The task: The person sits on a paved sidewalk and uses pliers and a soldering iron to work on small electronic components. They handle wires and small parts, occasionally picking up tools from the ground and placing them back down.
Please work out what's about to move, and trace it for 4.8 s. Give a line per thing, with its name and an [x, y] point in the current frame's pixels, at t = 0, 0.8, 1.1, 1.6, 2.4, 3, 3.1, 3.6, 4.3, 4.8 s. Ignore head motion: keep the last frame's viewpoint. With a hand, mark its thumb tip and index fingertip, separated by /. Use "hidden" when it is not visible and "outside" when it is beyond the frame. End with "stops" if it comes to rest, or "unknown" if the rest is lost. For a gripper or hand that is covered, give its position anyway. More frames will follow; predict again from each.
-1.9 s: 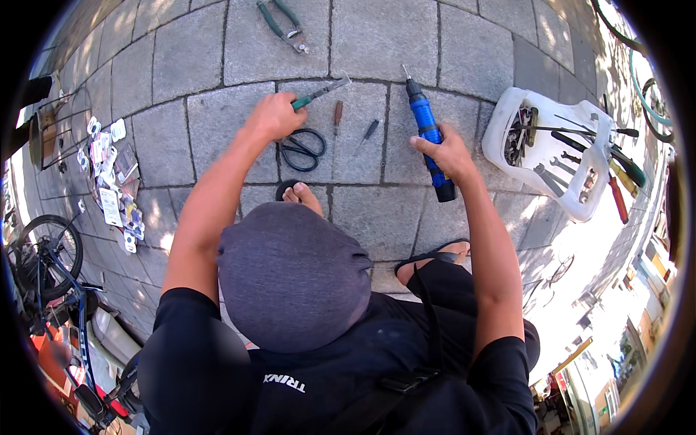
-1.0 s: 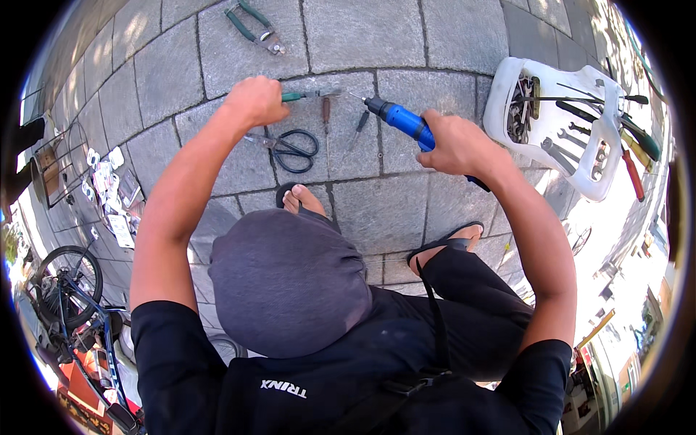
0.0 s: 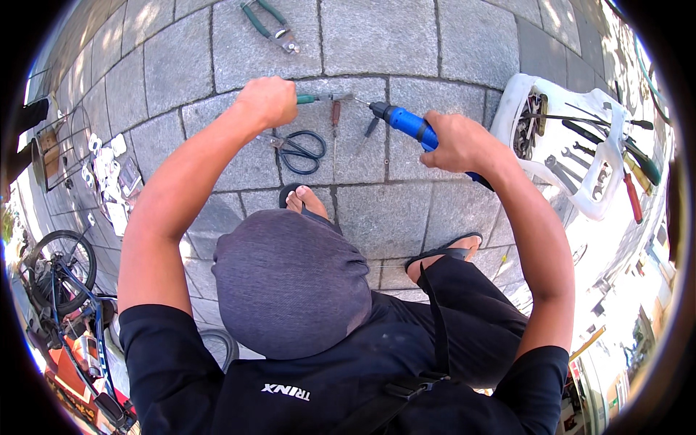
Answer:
green-handled combination pliers: [312, 98] [316, 99] [317, 100] [318, 100] [319, 100] [320, 100] [322, 99] [337, 98] [350, 49] hidden
blue and black rotary tool: [431, 137] [432, 135] [433, 132] [432, 128] [431, 126] [430, 128] [432, 128] [435, 134] [467, 184] [480, 165]
left hand: [283, 105]/[278, 104] [284, 104]/[280, 105] [284, 104]/[281, 106] [286, 106]/[282, 106] [289, 103]/[286, 104] [289, 103]/[287, 105] [290, 103]/[289, 104] [317, 102]/[315, 97] [329, 89]/[325, 88] [580, 72]/[556, 84]
right hand: [433, 157]/[437, 130] [436, 157]/[441, 135] [432, 154]/[441, 134] [428, 149]/[438, 132] [423, 146]/[437, 129] [419, 150]/[436, 131] [420, 149]/[437, 131] [432, 155]/[447, 129] [466, 209]/[480, 188] [470, 191]/[487, 166]

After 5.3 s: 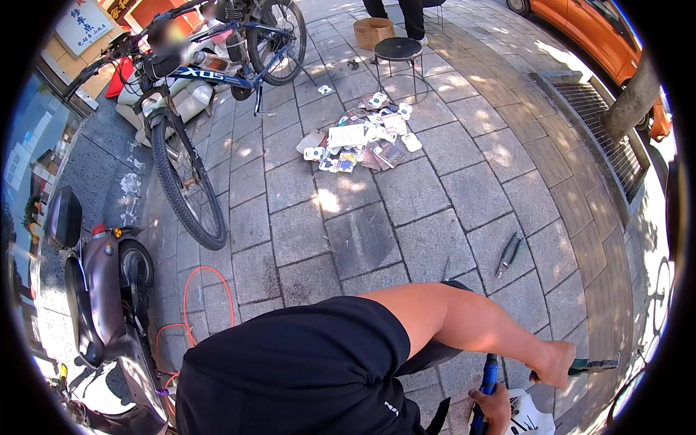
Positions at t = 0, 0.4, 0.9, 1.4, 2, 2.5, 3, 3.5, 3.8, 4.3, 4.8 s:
green-handled combination pliers: [584, 365] [584, 361] [583, 360] [584, 361] [583, 365] [581, 347] [577, 361] [580, 357] [574, 348] [540, 332] [537, 332]
blue and black rotary tool: [486, 394] [486, 396] [483, 392] [483, 394] [481, 391] [498, 394] [503, 400] [507, 401] [523, 407] [516, 415] [509, 419]
small bent metal piece: hidden hidden hidden hidden hidden [624, 329] [615, 349] [616, 344] [607, 345] [567, 342] [565, 342]
left hand: [554, 383]/[542, 381] [557, 378]/[542, 378] [556, 381]/[542, 379] [556, 380]/[542, 378] [550, 382]/[556, 371] [554, 377]/[565, 359] [549, 386]/[558, 370] [554, 378]/[560, 368] [548, 370]/[553, 356] [518, 344]/[533, 320] [518, 342]/[530, 326]
right hand: [472, 397]/[487, 397] [472, 395]/[489, 395] [470, 392]/[484, 394] [468, 395]/[486, 394] [467, 392]/[484, 393] [487, 389]/[496, 392] [496, 395]/[503, 399] [499, 397]/[504, 401] [515, 402]/[523, 405] [505, 415]/[517, 410] [499, 419]/[512, 412]

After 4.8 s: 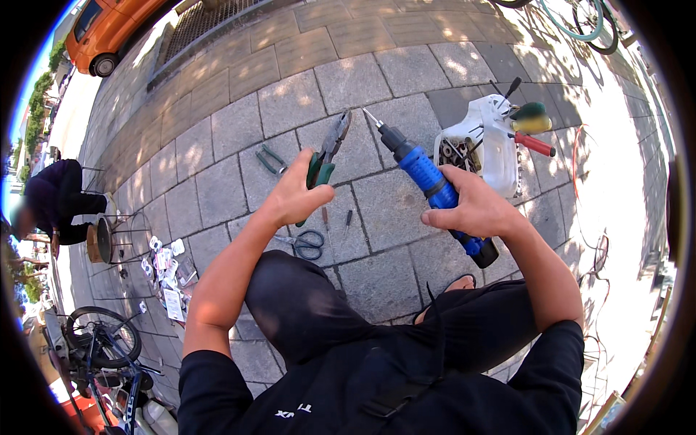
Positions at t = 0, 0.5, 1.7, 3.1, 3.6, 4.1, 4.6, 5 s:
blue and black rotary tool: [440, 194] [441, 202] [442, 209] [438, 211] [436, 212] [436, 212] [442, 207] [441, 208]
small bent metal piece: [349, 111] [353, 117] [352, 119] [357, 125] [358, 124] [358, 125] [357, 119] [353, 116]
left hand: [329, 190]/[319, 167] [329, 181]/[322, 177] [329, 190]/[325, 186] [316, 179]/[305, 166] [318, 178]/[306, 166] [317, 178]/[306, 167] [327, 182]/[317, 175] [331, 185]/[324, 181]
right hand: [428, 219]/[436, 184] [430, 230]/[438, 210] [429, 231]/[441, 222] [422, 230]/[436, 225] [418, 227]/[430, 221] [418, 225]/[429, 221] [424, 228]/[439, 217] [423, 226]/[438, 218]

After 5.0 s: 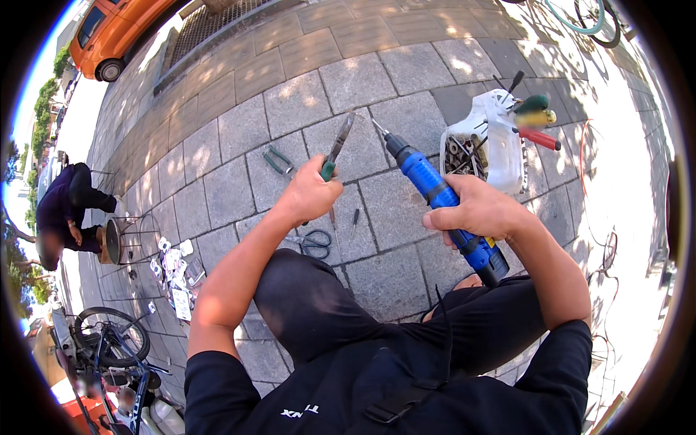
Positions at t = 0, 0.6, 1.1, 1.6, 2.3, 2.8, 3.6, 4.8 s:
green-handled combination pliers: [331, 161] [331, 157] [281, 130] [267, 136] [317, 178] [156, 344] [49, 318] [38, 285]
blue and black rotary tool: [446, 204] [406, 205] [359, 225] [347, 224] [305, 205] hidden hidden hidden
small bent metal piece: [357, 114] [347, 111] [259, 75] [241, 82] [286, 120] hidden hidden hidden
left hand: [336, 184]/[330, 180] [337, 181]/[333, 177] [298, 141]/[290, 139] [286, 142]/[278, 142] [343, 188]/[333, 192] [166, 344]/[163, 341] [45, 302]/[48, 307] [37, 273]/[38, 278]
right hand: [427, 222]/[443, 215] [424, 219]/[438, 209] [424, 219]/[437, 208] [420, 220]/[432, 210] [405, 213]/[415, 210] [279, 351]/[332, 345] [39, 149]/[48, 142] [42, 213]/[47, 205]

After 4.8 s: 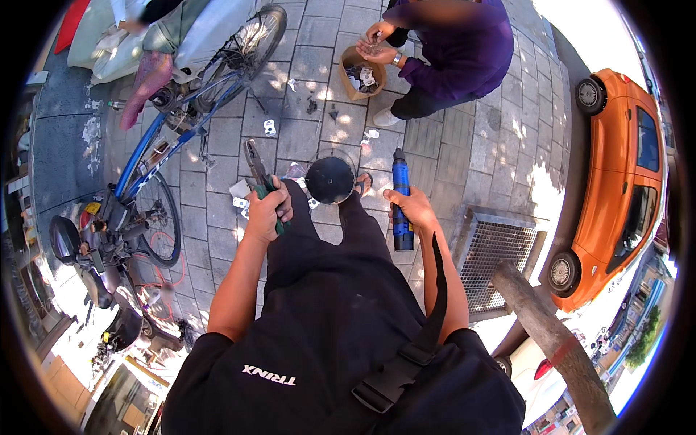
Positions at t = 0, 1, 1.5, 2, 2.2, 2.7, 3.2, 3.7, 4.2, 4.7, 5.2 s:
green-handled combination pliers: [264, 185] [297, 66] [285, 63] [296, 71] [302, 71] [305, 72] [313, 61] [313, 65] [319, 68] stops
blue and black rotary tool: [401, 199] [346, 120] [345, 132] [357, 133] stops
small bent metal piece: hidden [301, 41] [300, 44] [300, 48] [306, 48] [310, 49] [319, 35] [322, 38] [331, 41] stops
left hand: [285, 191]/[277, 187] [305, 73]/[302, 73] [296, 71]/[293, 69] [306, 77]/[302, 74] [311, 77]/[307, 74] [314, 78]/[310, 75] [322, 69]/[318, 66] [318, 72]/[315, 69] [323, 75]/[319, 72] stops
right hand: [387, 192]/[394, 197] [349, 143]/[359, 146] [352, 151]/[357, 153] [327, 104]/[330, 100] [327, 105]/[330, 101] [327, 104]/[327, 103] [310, 74]/[316, 76] [341, 39]/[342, 38] [334, 46]/[336, 43] stops

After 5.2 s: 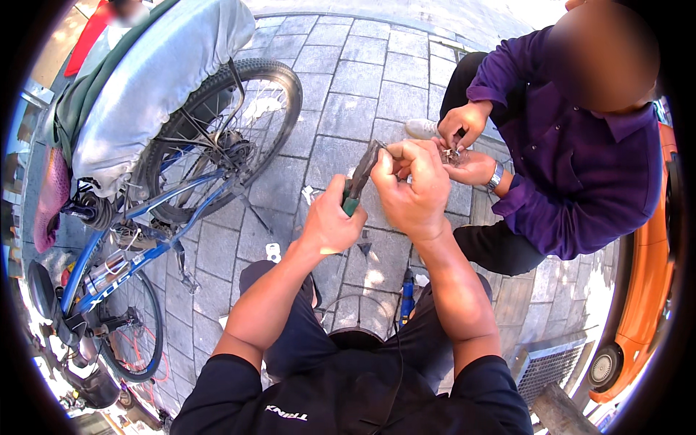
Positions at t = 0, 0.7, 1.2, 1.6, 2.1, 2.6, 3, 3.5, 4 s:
small bent metal piece: [377, 142] [379, 143] [383, 145] [389, 145] [393, 144] [392, 146] stops
left hand: [356, 206]/[349, 196] [346, 198]/[334, 177] stops
right hand: [382, 156]/[392, 153] [382, 161]/[393, 157] [381, 162]/[391, 157] [385, 162]/[390, 159] [393, 163]/[386, 176] [390, 161]/[394, 166] [395, 155]/[388, 180] [382, 164]/[390, 164] [394, 158]/[386, 174]

